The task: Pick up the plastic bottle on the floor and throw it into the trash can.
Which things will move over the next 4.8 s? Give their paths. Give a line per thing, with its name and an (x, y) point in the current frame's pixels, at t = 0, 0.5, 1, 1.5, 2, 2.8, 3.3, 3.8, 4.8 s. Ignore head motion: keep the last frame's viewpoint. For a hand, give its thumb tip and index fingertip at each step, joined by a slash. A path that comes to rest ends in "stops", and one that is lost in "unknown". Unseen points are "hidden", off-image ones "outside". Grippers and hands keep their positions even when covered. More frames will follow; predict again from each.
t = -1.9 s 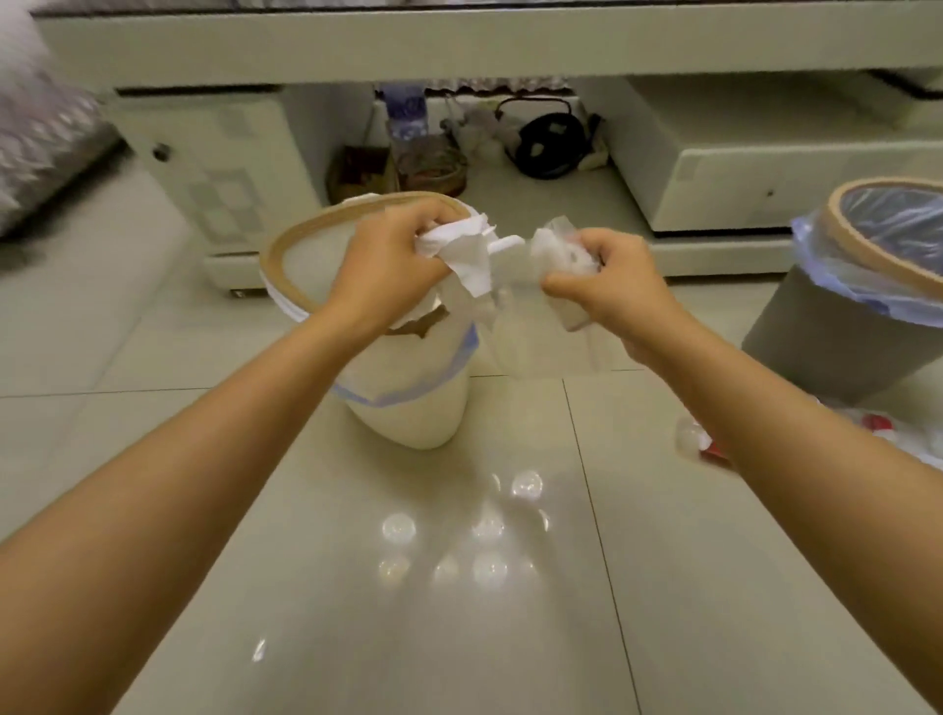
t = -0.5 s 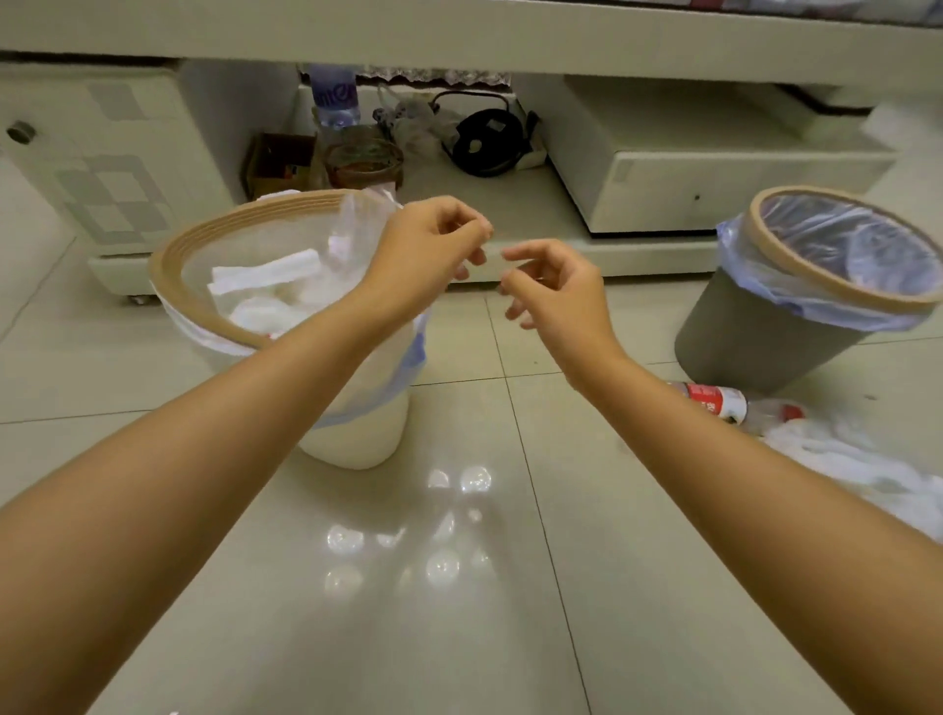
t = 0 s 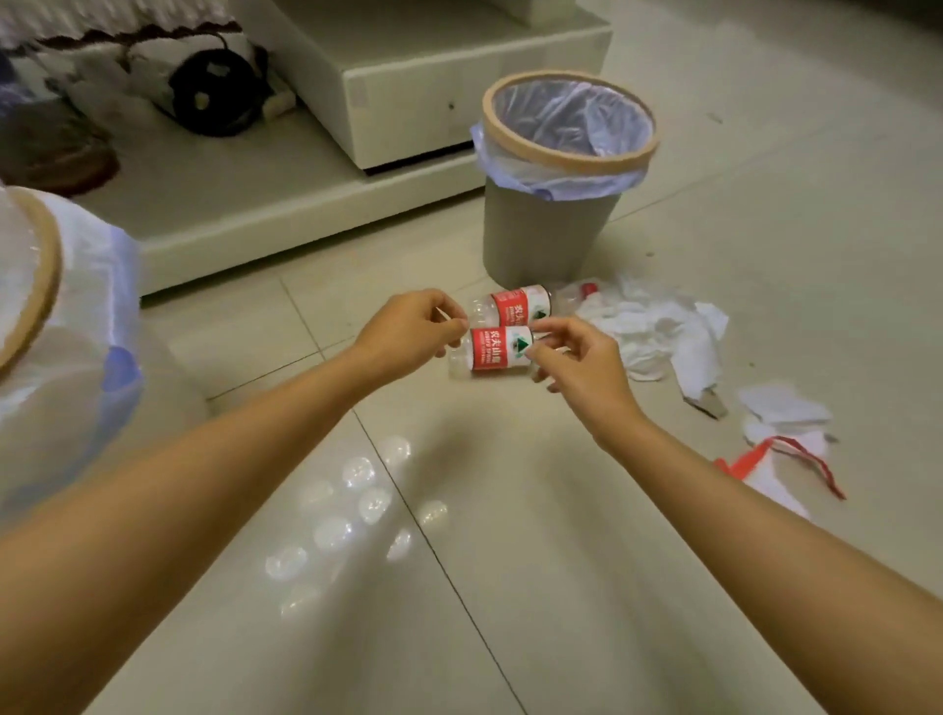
large crumpled white tissue: (626, 332) (626, 332) (631, 336) (611, 329) (547, 274) (475, 222) (150, 122) outside outside
small torn white tissue: hidden hidden hidden hidden (615, 344) (548, 262) (289, 200) outside hidden
left hand: (468, 317)/(466, 315) (611, 376)/(605, 341) (636, 356)/(629, 339) (596, 310)/(583, 317) (527, 262)/(537, 261) (482, 226)/(456, 202) (208, 165)/(169, 112) outside (200, 184)/(207, 185)
right hand: (535, 352)/(529, 331) (689, 424)/(690, 397) (686, 415)/(686, 392) (633, 358)/(652, 337) (617, 346)/(621, 340) (564, 263)/(555, 252) (315, 188)/(291, 182) outside (246, 248)/(234, 214)

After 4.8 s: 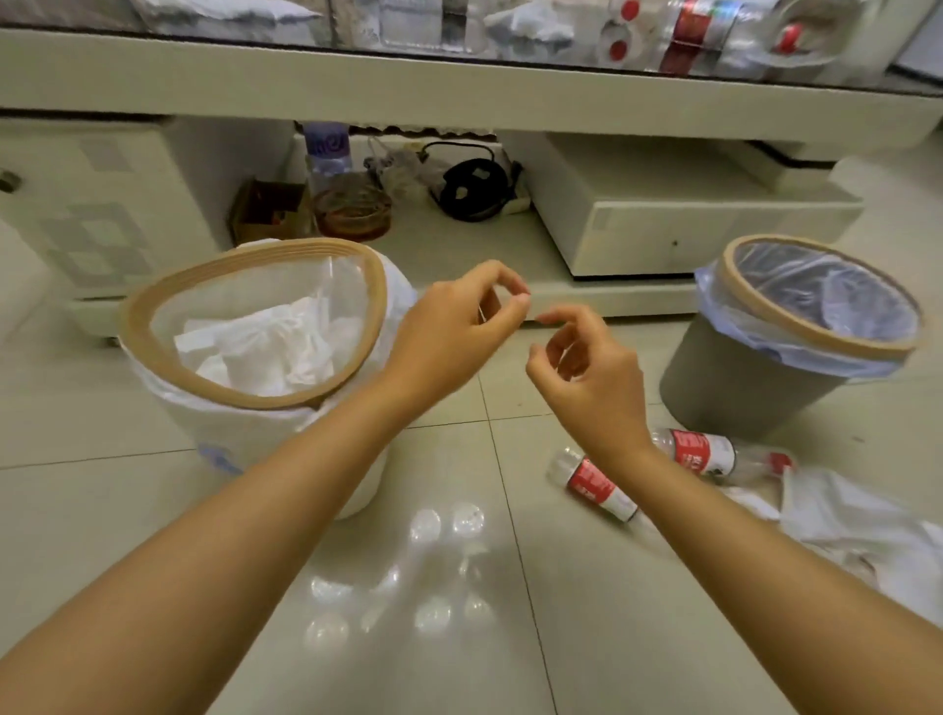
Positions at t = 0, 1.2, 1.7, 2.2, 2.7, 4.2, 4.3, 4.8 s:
small soiled tissue wad: (751, 501) (773, 518) (790, 517) (785, 502) (758, 472) (562, 292) (484, 261) (264, 246)
thin white tissue sheet: (828, 513) (828, 513) (828, 513) (817, 545) (801, 527) (660, 353) (600, 321) (321, 244)
left hand: (525, 293)/(524, 292) (729, 527)/(762, 505) (788, 556)/(787, 474) (775, 511)/(778, 503) (744, 481)/(745, 474) (566, 307)/(555, 294) (483, 277)/(473, 262) (280, 278)/(272, 248)
right hand: (532, 347)/(535, 319) (856, 576)/(847, 545) (790, 557)/(776, 540) (817, 580)/(859, 537) (831, 544)/(830, 511) (642, 364)/(649, 338) (584, 342)/(591, 320) (314, 263)/(331, 239)

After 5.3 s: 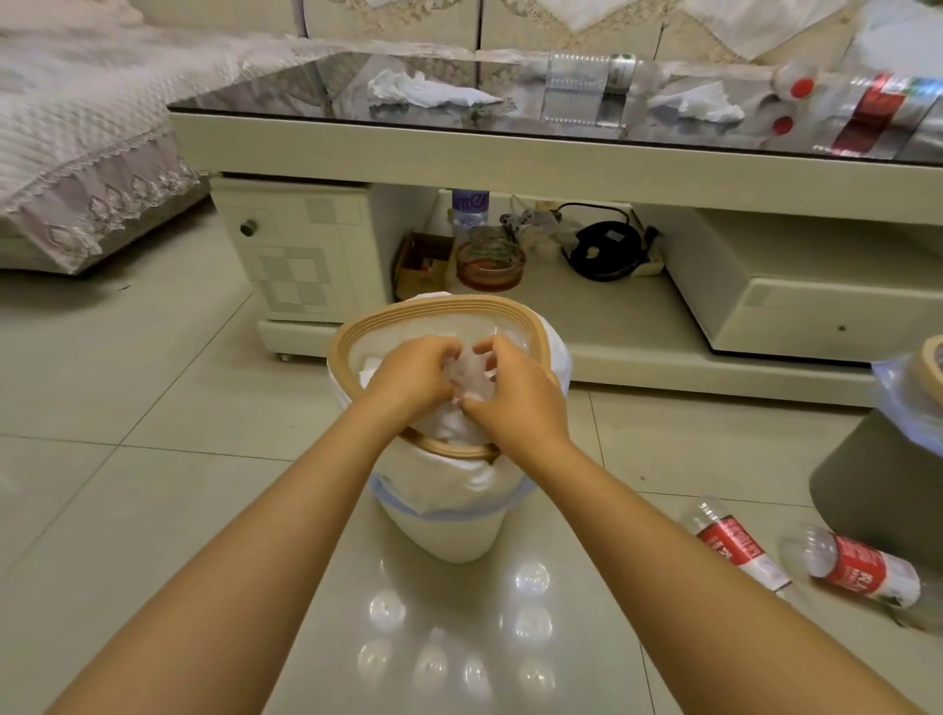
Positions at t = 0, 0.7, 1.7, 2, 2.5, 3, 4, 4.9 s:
thin white tissue sheet: (469, 376) (439, 387) stops
left hand: (464, 387)/(468, 359) (648, 349)/(656, 342) outside outside outside outside outside outside
right hand: (460, 380)/(473, 350) (641, 418)/(637, 400) outside outside outside outside outside outside

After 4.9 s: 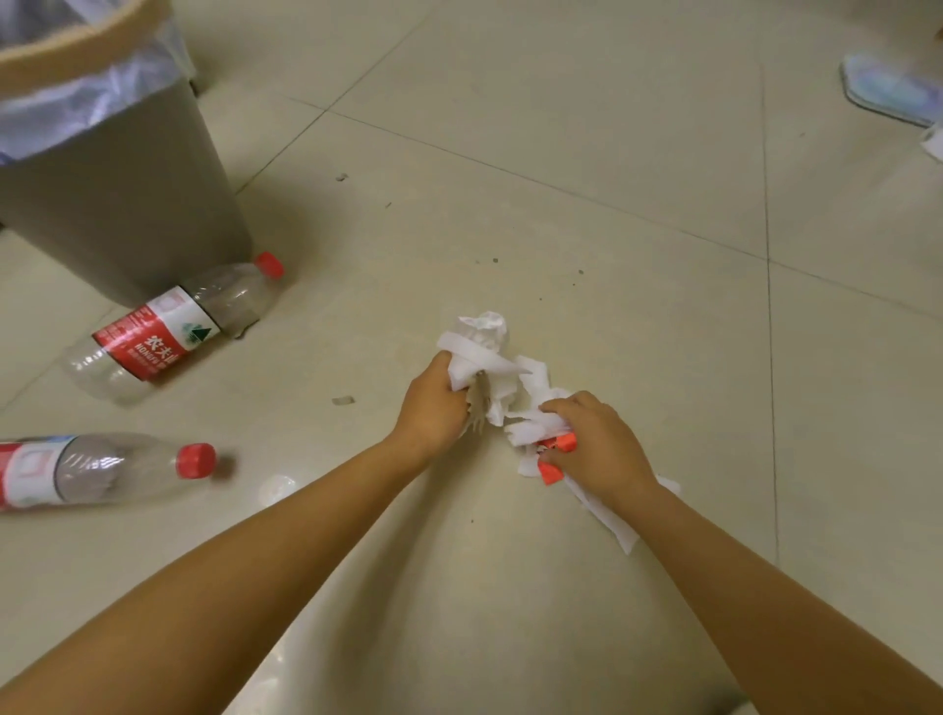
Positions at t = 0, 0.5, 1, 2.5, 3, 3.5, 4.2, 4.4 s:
long creased white tissue: (479, 358) (224, 357) hidden hidden hidden hidden hidden hidden
white paper pieces with red strip: (545, 431) (350, 395) hidden hidden hidden hidden hidden hidden
brown cardboard scrap: (451, 301) (451, 301) (451, 301) (451, 301) (197, 533) outside (360, 415) (370, 385)
left hand: (467, 385)/(478, 365) (204, 414)/(231, 370) unknown
right hand: (545, 451)/(540, 405) (360, 416)/(373, 411) outside unknown

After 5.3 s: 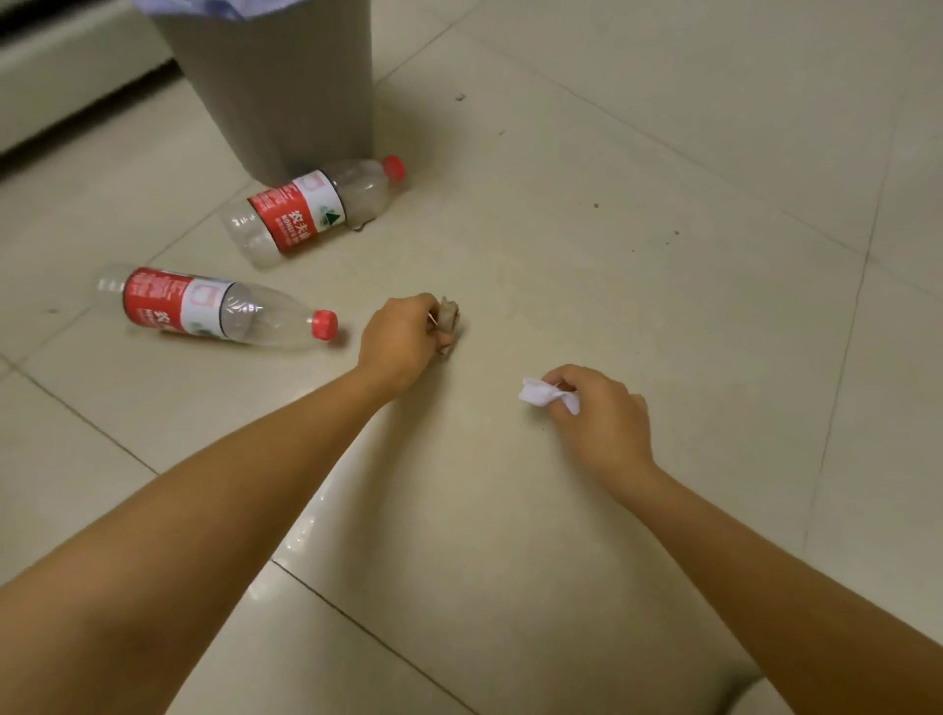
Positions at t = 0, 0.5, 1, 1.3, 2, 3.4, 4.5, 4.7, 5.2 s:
brown cardboard scrap: (445, 317) (376, 324) (394, 338) (415, 338) (333, 350) (272, 675) hidden hidden hidden
flat white tissue piece: (548, 394) (466, 344) (449, 345) (487, 374) (478, 356) outside hidden hidden hidden
left hand: (433, 333)/(439, 332) (378, 339)/(374, 334) (396, 355)/(392, 327) (393, 347)/(396, 351) (332, 364)/(334, 368) (268, 675)/(269, 694) unknown
right hand: (560, 393)/(542, 391) (481, 344)/(473, 344) (461, 340)/(443, 343) (486, 369)/(475, 377) (456, 343)/(460, 352) outside unknown

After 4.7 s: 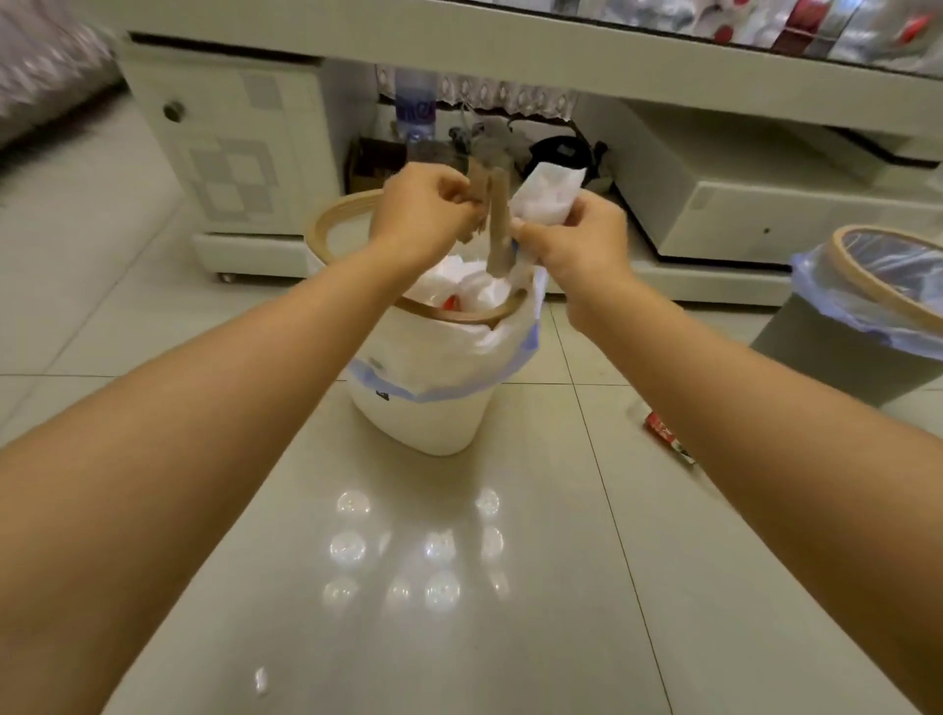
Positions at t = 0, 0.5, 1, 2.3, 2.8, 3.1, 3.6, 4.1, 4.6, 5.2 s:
clear plastic bottle with red label: (669, 438) (669, 438) (669, 438) (678, 463) (711, 401) (753, 372) (812, 323) outside (910, 278) outside
clear plastic bottle with red label: hidden hidden hidden (794, 425) (811, 423) (826, 374) (918, 312) outside outside outside
left hand: (487, 205)/(489, 202) (494, 247)/(499, 195) (552, 230)/(541, 233) (708, 478)/(699, 438) (756, 422)/(712, 373) (797, 390)/(774, 330) (880, 330)/(840, 272) outside (942, 268)/(912, 245) (906, 353)/(904, 346)
right hand: (508, 228)/(522, 206) (498, 260)/(477, 227) (592, 269)/(565, 241) (793, 443)/(775, 403) (798, 405)/(786, 385) (834, 342)/(816, 341) (901, 351)/(884, 293) outside outside outside

